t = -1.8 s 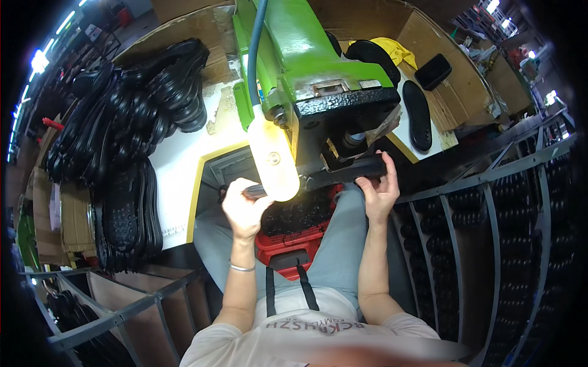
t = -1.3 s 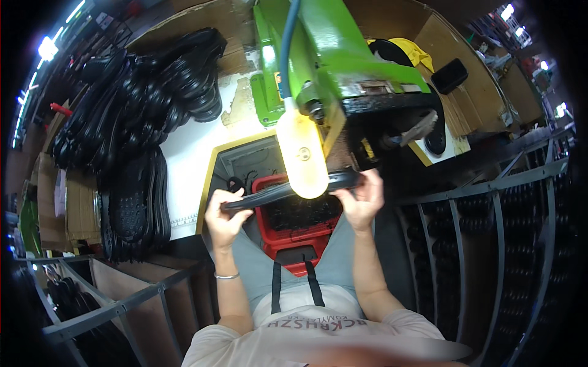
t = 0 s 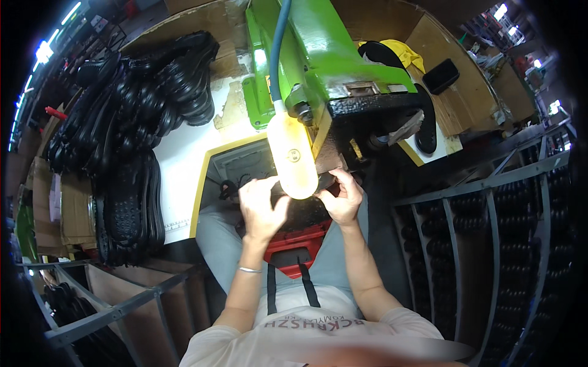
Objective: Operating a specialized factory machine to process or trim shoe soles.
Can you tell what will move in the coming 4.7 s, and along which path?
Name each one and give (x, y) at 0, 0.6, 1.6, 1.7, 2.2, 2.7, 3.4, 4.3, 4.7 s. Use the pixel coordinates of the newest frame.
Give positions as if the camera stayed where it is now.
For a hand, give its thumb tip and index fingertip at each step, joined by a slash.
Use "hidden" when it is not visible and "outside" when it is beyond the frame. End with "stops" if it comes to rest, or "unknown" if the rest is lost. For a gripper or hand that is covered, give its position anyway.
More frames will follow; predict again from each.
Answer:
black rubber shoe sole: (311, 183) (326, 180) (308, 218) (319, 210) (433, 141) (426, 114) (428, 114) (429, 121) (429, 121)
black rubber shoe sole: hidden hidden hidden hidden hidden hidden (177, 49) (312, 196) (327, 179)
left hand: (286, 196)/(275, 184) (316, 193)/(299, 178) (303, 248)/(308, 241) (310, 247)/(316, 237) (311, 215)/(310, 207) (213, 156)/(211, 150) (180, 57)/(174, 64) (253, 205)/(249, 206) (299, 201)/(270, 189)
right hand: (314, 189)/(329, 169) (349, 181)/(356, 173) (322, 221)/(323, 210) (328, 220)/(325, 216) (437, 166)/(444, 147) (416, 122)/(429, 117) (416, 132)/(432, 121) (349, 187)/(378, 153) (364, 170)/(393, 144)

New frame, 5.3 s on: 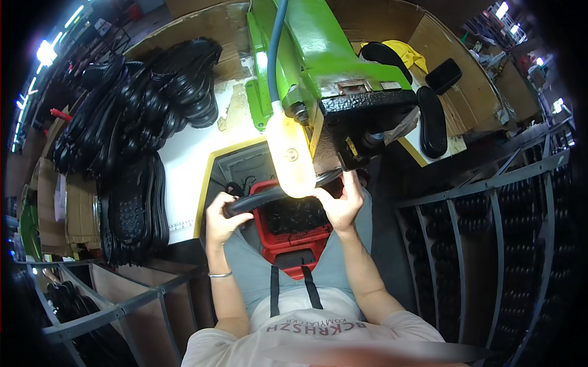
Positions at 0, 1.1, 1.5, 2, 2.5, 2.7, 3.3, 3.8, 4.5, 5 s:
black rubber shoe sole: (280, 192) (338, 181) (291, 193) (327, 183) (322, 181) (296, 190) (314, 182) (344, 176) (289, 212) (418, 140)
left hand: (255, 215)/(239, 204) (308, 195)/(295, 177) (244, 210)/(231, 197) (296, 202)/(282, 191) (290, 198)/(268, 189) (263, 207)/(245, 201) (301, 189)/(292, 180) (315, 194)/(300, 180) (257, 233)/(245, 231) (157, 92)/(162, 71)
right hand: (308, 190)/(339, 163) (368, 183)/(384, 166) (343, 186)/(355, 167) (367, 184)/(391, 163) (356, 177)/(382, 151) (331, 187)/(361, 157) (310, 190)/(323, 170) (373, 174)/(388, 165) (318, 201)/(337, 176) (423, 153)/(428, 142)

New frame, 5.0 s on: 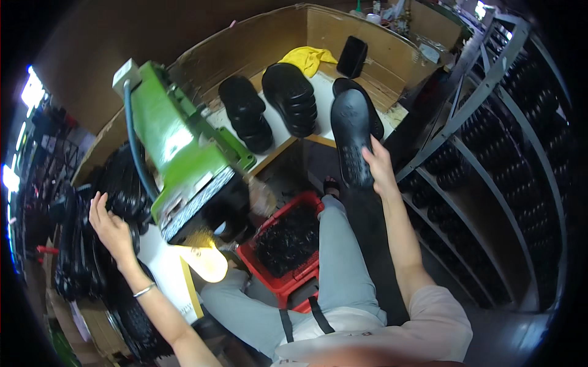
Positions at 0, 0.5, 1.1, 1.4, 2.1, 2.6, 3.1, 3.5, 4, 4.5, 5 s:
black rubber shoe sole: (352, 138) (324, 100) (334, 103) (331, 108) (288, 132) stops
black rubber shoe sole: hidden (102, 193) (175, 302) (226, 290) (290, 230) (266, 236) (245, 255) (275, 228) (293, 225) (289, 221) (289, 222)
left hand: (109, 214)/(104, 196) (81, 209)/(82, 204) (150, 339)/(142, 345) (184, 325)/(184, 312) (276, 264)/(244, 250) (250, 264)/(227, 262) (236, 277)/(221, 276) (270, 242)/(259, 236) (281, 237)/(266, 232) (285, 230)/(270, 229) (257, 245)/(245, 240)
right hand: (362, 148)/(363, 134) (330, 118)/(332, 104) (334, 127)/(343, 116) (324, 140)/(330, 124) (319, 215)/(335, 175) (290, 218)/(308, 167) (258, 247)/(272, 219) (275, 234)/(282, 213) (313, 215)/(316, 200) (292, 234)/(291, 219) (320, 204)/(335, 179)

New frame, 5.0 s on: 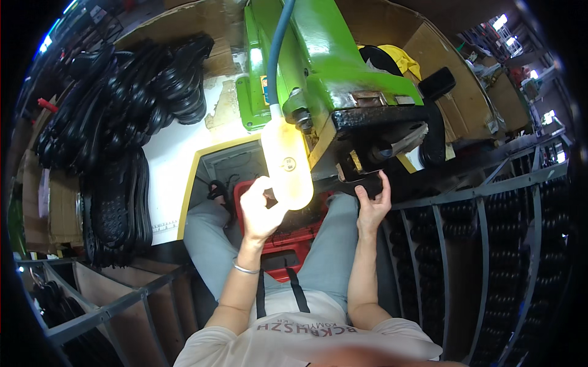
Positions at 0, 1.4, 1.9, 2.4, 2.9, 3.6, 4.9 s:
black rubber shoe sole: (326, 186) (307, 188) (311, 189) (314, 189) (336, 186) (259, 198) (394, 110)
left hand: (289, 193)/(282, 182) (302, 197)/(292, 185) (300, 204)/(293, 193) (310, 201)/(286, 181) (301, 204)/(285, 182) (208, 221)/(199, 210) (246, 302)/(234, 306)
right hand: (356, 186)/(379, 171) (308, 199)/(304, 183) (303, 204)/(303, 196) (293, 206)/(292, 196) (368, 184)/(393, 171) (293, 195)/(322, 170) (399, 122)/(406, 114)

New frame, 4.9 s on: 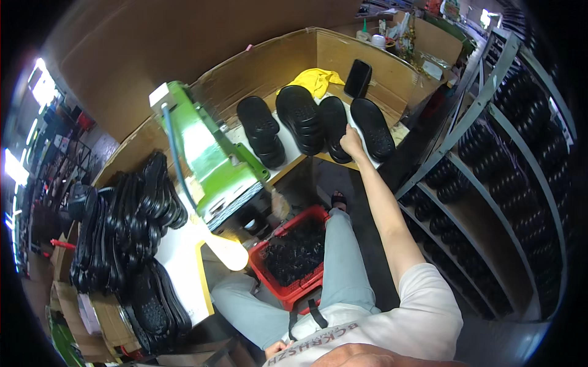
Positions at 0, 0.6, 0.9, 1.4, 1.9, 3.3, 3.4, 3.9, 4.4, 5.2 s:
black rubber shoe sole: hidden hidden hidden hidden hidden (88, 226) (88, 226) (89, 224) (139, 282) (293, 231)
left hand: (290, 343)/(283, 351) (298, 360)/(297, 359) (283, 346)/(283, 356) (280, 333)/(277, 345) (291, 331)/(286, 343) (281, 341)/(283, 350) (252, 318)/(251, 326) (96, 247)/(90, 249) (127, 326)/(135, 332) (281, 254)/(259, 245)
right hand: (345, 136)/(348, 124) (284, 238)/(279, 229) (281, 249)/(280, 244) (269, 272)/(266, 262) (299, 260)/(298, 254) (305, 271)/(304, 268) (305, 270)/(304, 267) (304, 260)/(303, 261) (296, 270)/(290, 258) (318, 210)/(336, 171)

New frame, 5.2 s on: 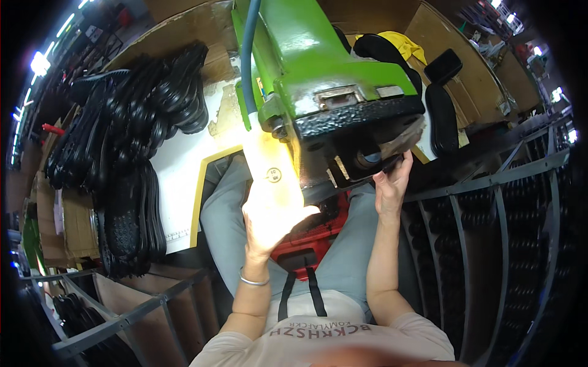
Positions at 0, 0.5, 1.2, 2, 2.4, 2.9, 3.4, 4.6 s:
black rubber shoe sole: (335, 185) (278, 199) (321, 187) (331, 185) (294, 200) (316, 193) (325, 190) (417, 105)
left hand: (311, 207)/(289, 187) (261, 219)/(240, 207) (304, 198)/(297, 187) (297, 203)/(281, 184) (243, 216)/(230, 210) (288, 205)/(279, 189) (317, 202)/(300, 187) (169, 85)/(157, 84)
right hand: (375, 173)/(402, 141) (327, 189)/(360, 152) (314, 192)/(332, 171) (369, 181)/(388, 164) (344, 190)/(367, 159) (310, 199)/(324, 174) (353, 181)/(361, 175) (427, 119)/(426, 110)

